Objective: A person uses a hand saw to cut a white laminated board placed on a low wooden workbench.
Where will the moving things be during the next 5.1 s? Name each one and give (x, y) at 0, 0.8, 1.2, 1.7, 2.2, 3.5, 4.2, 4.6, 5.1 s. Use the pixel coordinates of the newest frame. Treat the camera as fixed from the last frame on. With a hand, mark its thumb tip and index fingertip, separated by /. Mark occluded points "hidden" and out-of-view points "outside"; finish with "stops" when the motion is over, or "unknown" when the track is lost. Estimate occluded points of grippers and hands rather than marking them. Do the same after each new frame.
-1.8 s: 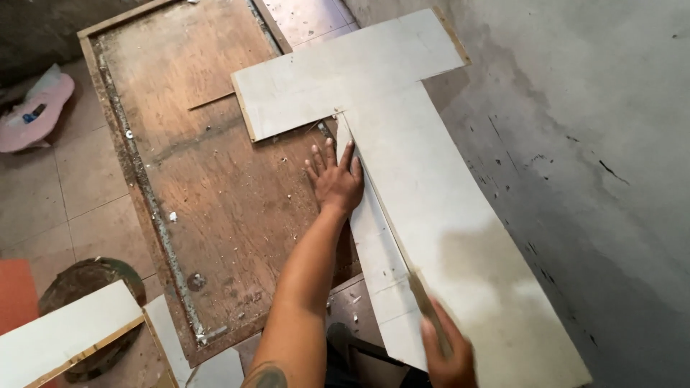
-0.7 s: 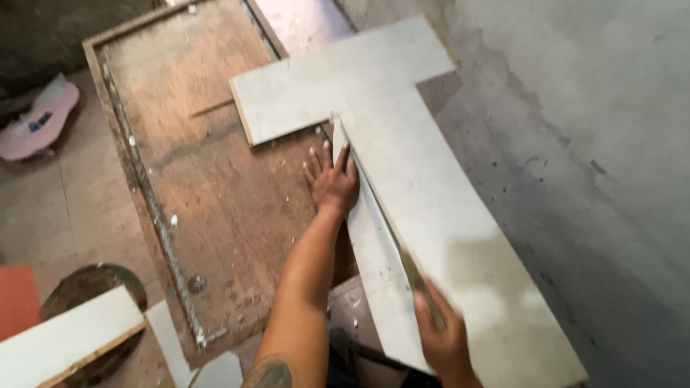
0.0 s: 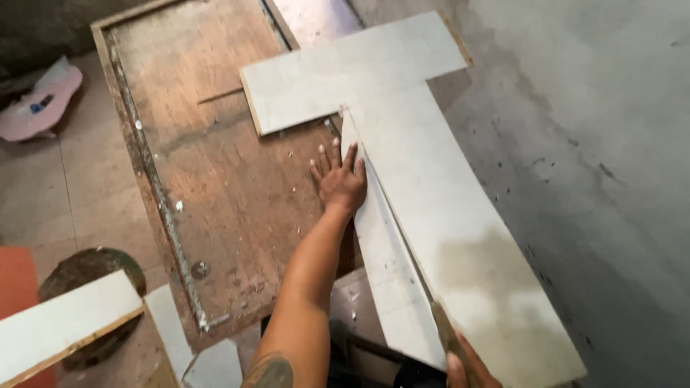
hand saw with wooden handle: (429, 293) (412, 254) (407, 245) (419, 267) (430, 289) (421, 265) (418, 253) (418, 246) (410, 233)
right hand: (450, 353)/(451, 328) (432, 314)/(433, 290) (403, 270)/(408, 252) unknown

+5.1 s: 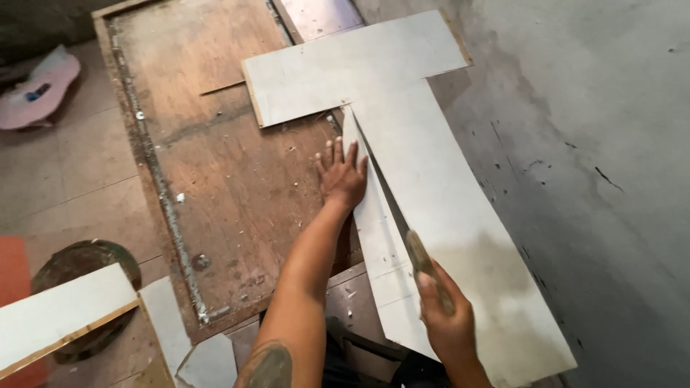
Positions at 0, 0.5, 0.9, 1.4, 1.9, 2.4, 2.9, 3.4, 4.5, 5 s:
hand saw with wooden handle: (409, 231) (388, 237) (394, 235) (402, 245) (400, 234) (408, 241) (393, 230) (397, 225) (392, 218) (403, 243)
T-shaped white laminated board: (419, 179) (422, 187) (421, 199) (427, 200) (417, 185) stops
left hand: (366, 157)/(353, 141) (367, 155)/(346, 144) (361, 169)/(348, 156) (366, 176)/(355, 155) (361, 164)/(352, 141) stops
right hand: (424, 282)/(426, 263) (384, 305)/(404, 269) (403, 314)/(416, 271) (414, 321)/(426, 281) (405, 297)/(417, 269) (420, 304)/(429, 276) (398, 288)/(410, 260) (415, 289)/(420, 255) (406, 299)/(414, 259) unknown

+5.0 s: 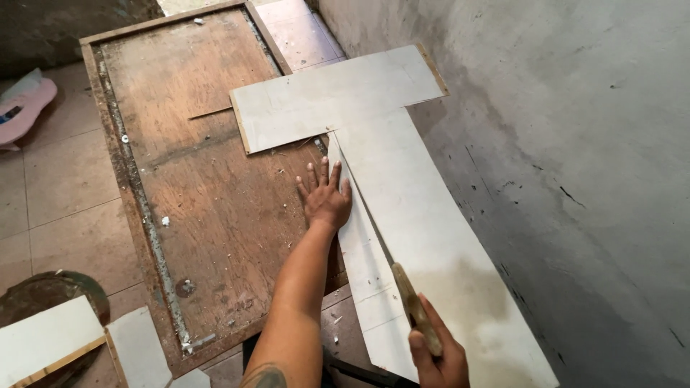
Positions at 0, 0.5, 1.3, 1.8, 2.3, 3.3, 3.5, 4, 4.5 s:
hand saw with wooden handle: (390, 255) (399, 276) (385, 240) (385, 238) (390, 240) (408, 278) (398, 254) (395, 249) (393, 235)

